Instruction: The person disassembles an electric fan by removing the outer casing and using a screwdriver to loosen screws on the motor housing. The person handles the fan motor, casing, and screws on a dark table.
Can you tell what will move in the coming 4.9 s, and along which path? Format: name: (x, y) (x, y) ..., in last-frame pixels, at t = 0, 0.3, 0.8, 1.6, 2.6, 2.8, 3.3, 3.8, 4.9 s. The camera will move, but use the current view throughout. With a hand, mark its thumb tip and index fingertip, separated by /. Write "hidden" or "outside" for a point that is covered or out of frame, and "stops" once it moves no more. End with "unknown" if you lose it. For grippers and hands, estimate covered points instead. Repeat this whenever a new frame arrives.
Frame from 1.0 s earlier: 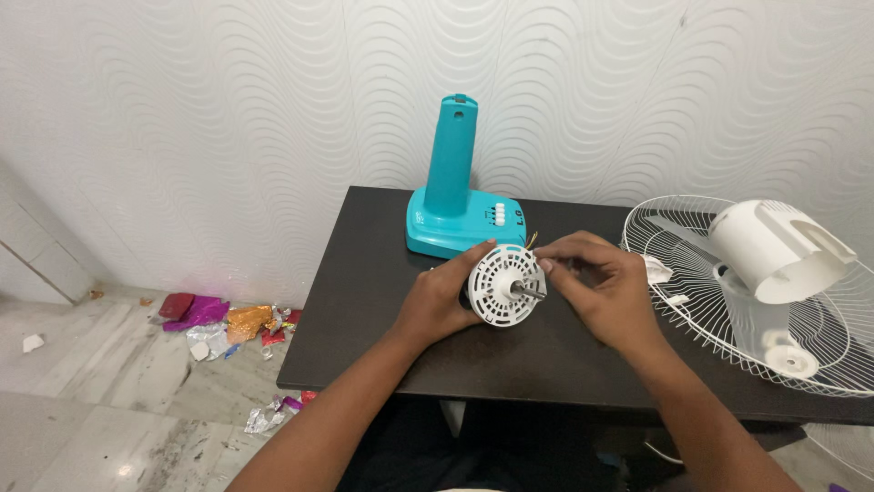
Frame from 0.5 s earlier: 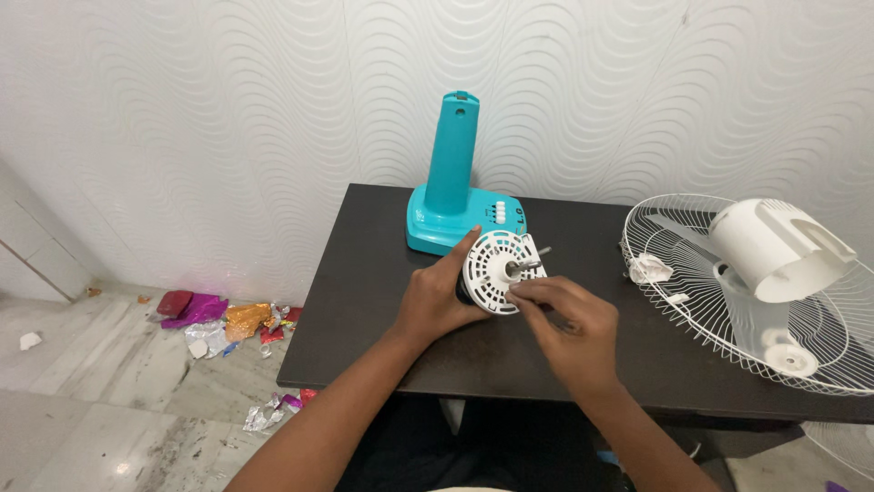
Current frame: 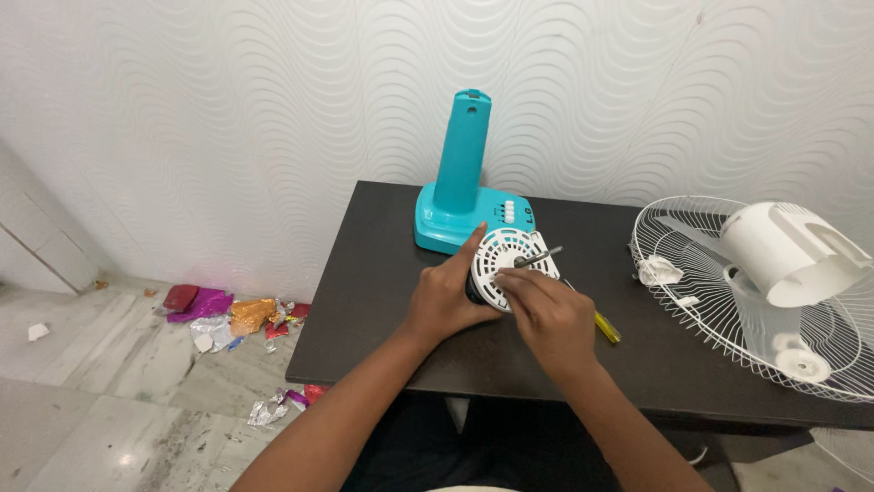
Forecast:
fan motor with white vented cover: (508, 271) (510, 271) (508, 271) (502, 263) (500, 257) (501, 257) (509, 272) (514, 288) (518, 299)
yellow-handled screwdriver: (598, 318) (598, 318) (598, 318) (598, 318) (598, 318) (598, 318) (617, 283) (549, 326) (560, 354)
left hand: (508, 310)/(482, 220) (506, 312)/(487, 222) (509, 312)/(486, 223) (503, 305)/(477, 218) (501, 299)/(468, 210) (503, 296)/(469, 212) (506, 306)/(487, 221) (508, 317)/(508, 241) (511, 316)/(522, 256)
right hand: (502, 290)/(499, 277) (503, 292)/(502, 279) (503, 290)/(503, 277) (502, 279)/(498, 268) (538, 287)/(520, 262) (599, 292)/(580, 272) (625, 294)/(627, 277) (574, 335)/(561, 306) (556, 347)/(576, 338)

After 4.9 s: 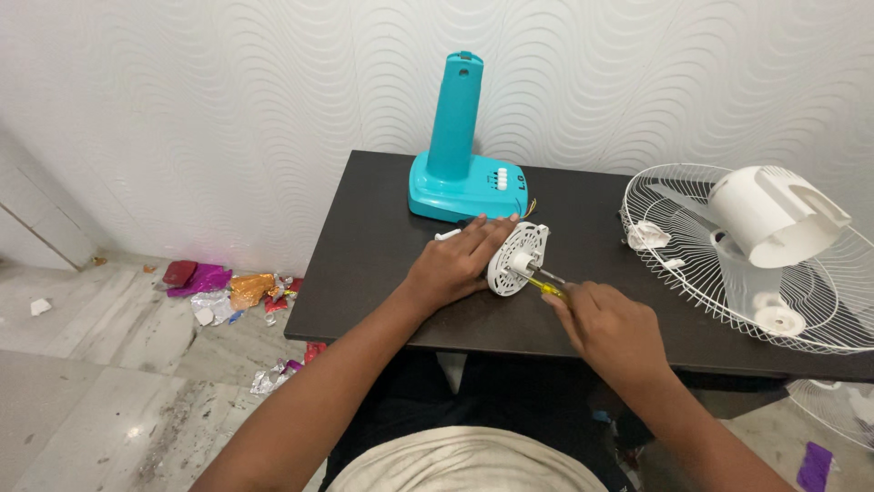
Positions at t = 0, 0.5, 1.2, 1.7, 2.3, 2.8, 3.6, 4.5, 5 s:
fan motor with white vented cover: (512, 258) (513, 249) (511, 249) (513, 251) (510, 244) stops
yellow-handled screwdriver: (545, 287) (545, 270) (540, 258) (533, 257) (536, 254) (529, 250) (527, 251) (532, 242) (527, 241)
left hand: (505, 275)/(515, 215) (506, 274)/(507, 207) (507, 274)/(503, 204) (508, 280)/(504, 204) (507, 279)/(495, 200) (503, 278)/(493, 196) (508, 283)/(492, 195) (508, 277)/(486, 191) (506, 276)/(485, 191)
right hand: (547, 303)/(567, 293) (541, 288)/(562, 281) (542, 279)/(565, 277) (540, 281)/(557, 269) (548, 280)/(555, 261) (550, 278)/(543, 254) (532, 275)/(558, 271) (540, 269)/(555, 249) (548, 262)/(554, 250)

